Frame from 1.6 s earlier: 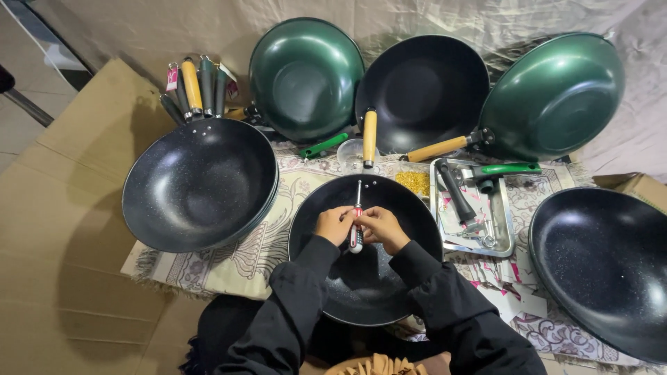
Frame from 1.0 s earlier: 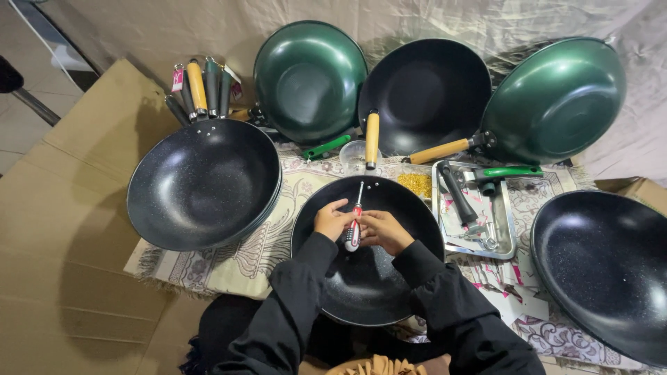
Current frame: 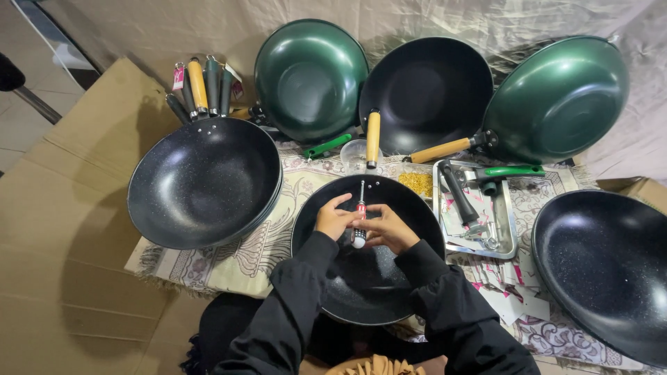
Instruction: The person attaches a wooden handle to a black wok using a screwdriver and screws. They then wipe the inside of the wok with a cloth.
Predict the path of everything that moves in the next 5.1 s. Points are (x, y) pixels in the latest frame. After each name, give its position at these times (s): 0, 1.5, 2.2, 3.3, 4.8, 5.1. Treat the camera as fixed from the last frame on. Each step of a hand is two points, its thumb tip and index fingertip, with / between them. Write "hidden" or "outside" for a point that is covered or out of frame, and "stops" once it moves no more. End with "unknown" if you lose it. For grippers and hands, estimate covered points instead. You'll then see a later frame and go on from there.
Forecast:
right hand: (355, 224)/(368, 209) (358, 234)/(366, 206) (352, 232)/(363, 236) (356, 225)/(362, 235) (353, 229)/(354, 227) (354, 234)/(359, 229)

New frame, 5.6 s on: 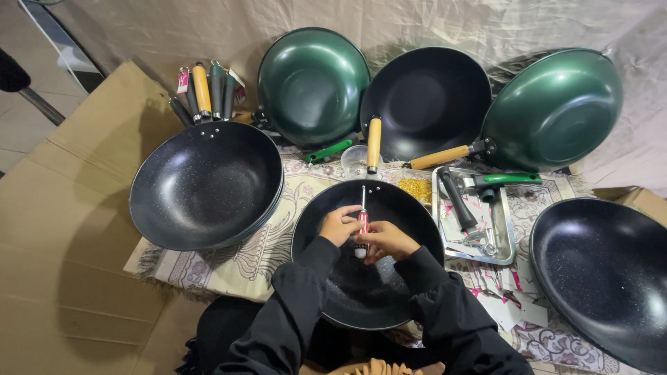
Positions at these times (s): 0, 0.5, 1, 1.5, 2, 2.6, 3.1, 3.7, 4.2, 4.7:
left hand: (364, 224)/(361, 208) (365, 224)/(364, 211) (362, 228)/(364, 213) (359, 220)/(361, 210) (366, 225)/(366, 223) (370, 225)/(364, 224) (375, 226)/(372, 227) (375, 240)/(367, 225) stops
right hand: (355, 240)/(361, 240) (356, 232)/(365, 241) (358, 234)/(364, 242) (360, 232)/(365, 239) (364, 232)/(370, 241) (365, 245)/(376, 239) (363, 246)/(374, 236) (372, 246)/(375, 233) stops

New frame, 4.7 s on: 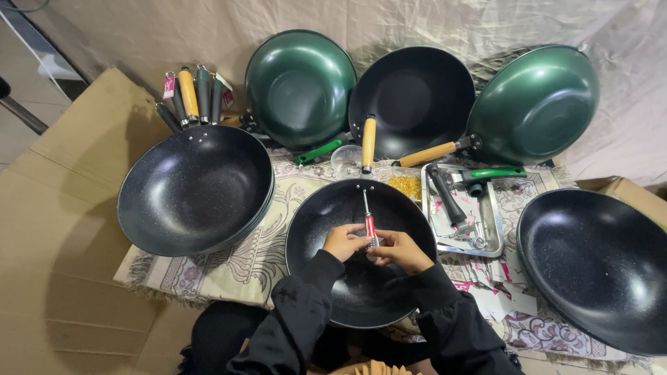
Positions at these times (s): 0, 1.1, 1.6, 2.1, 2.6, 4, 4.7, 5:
left hand: (371, 239)/(363, 226) (371, 238)/(365, 221) (373, 240)/(369, 219) (373, 240)/(371, 217) stops
right hand: (367, 253)/(373, 232) (371, 244)/(374, 231) stops

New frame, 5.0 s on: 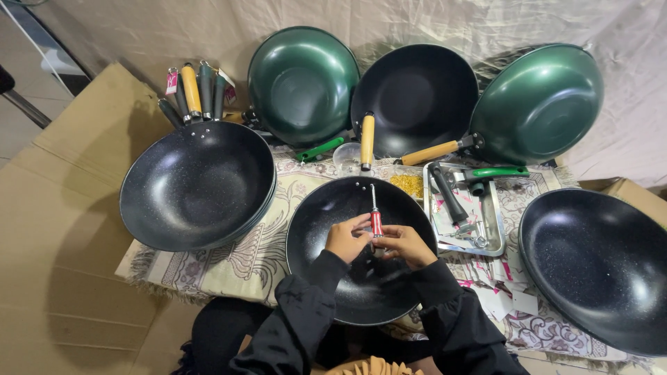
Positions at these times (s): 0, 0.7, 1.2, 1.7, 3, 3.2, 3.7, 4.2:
left hand: (371, 235)/(369, 213) (373, 237)/(365, 223) (382, 254)/(370, 226) (384, 256)/(365, 219) (386, 257)/(371, 219) (381, 254)/(366, 213) (380, 254)/(366, 213) (386, 255)/(371, 213)

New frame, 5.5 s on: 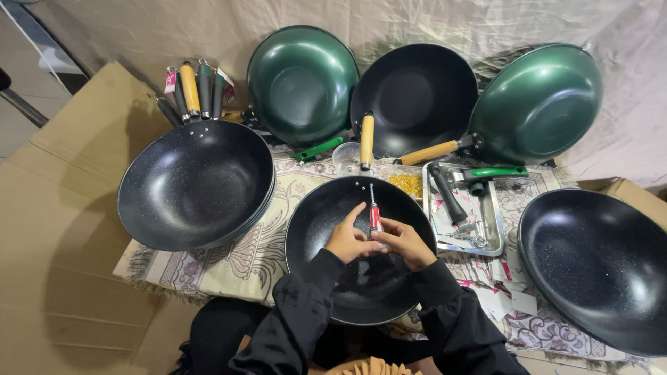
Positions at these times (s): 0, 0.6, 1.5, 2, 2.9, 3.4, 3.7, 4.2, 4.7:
red and white screwdriver: (375, 217) (375, 216) (375, 216) (373, 218) (374, 218) (372, 222) (396, 201) (449, 192) (449, 204)
left hand: (380, 249)/(363, 205) (381, 248)/(364, 206) (382, 250)/(364, 206) (382, 252)/(362, 206) (379, 252)/(363, 205) (375, 255)/(366, 214) (393, 237)/(388, 192) (445, 220)/(441, 185) (438, 223)/(447, 195)
right hand: (373, 236)/(376, 220) (373, 234)/(375, 220) (371, 234)/(375, 221) (372, 235)/(375, 221) (371, 238)/(374, 222) (372, 246)/(374, 227) (387, 222)/(393, 205) (441, 210)/(450, 201) (436, 213)/(447, 210)

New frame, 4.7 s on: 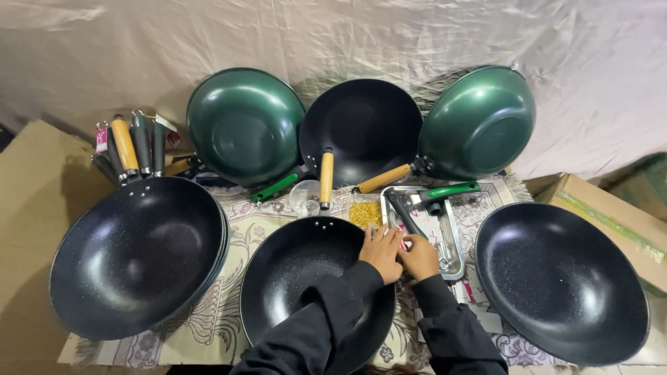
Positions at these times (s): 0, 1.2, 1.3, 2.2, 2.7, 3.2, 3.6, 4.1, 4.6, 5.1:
black wok with wooden handle: (318, 296) (304, 300) (302, 299) (294, 302) stops
small gold pin: hidden hidden hidden hidden hidden hidden (372, 201) (379, 209) (403, 228) (440, 214)
left hand: (394, 264)/(400, 232) (362, 258)/(363, 236) (361, 257)/(358, 234) (367, 253)/(364, 243) (359, 219)/(359, 217) (359, 223)/(360, 219) (371, 210)/(369, 208) (363, 205)/(365, 211) (370, 214)/(371, 219) (412, 232)/(409, 236)
right hand: (395, 247)/(405, 241) (377, 267)/(379, 270) (378, 276)/(381, 277) (377, 269)/(380, 266) (370, 215)/(369, 214) (369, 221)/(371, 220) (373, 198)/(376, 197) (381, 206)/(381, 213) (406, 227)/(405, 227) (442, 211)/(442, 214)

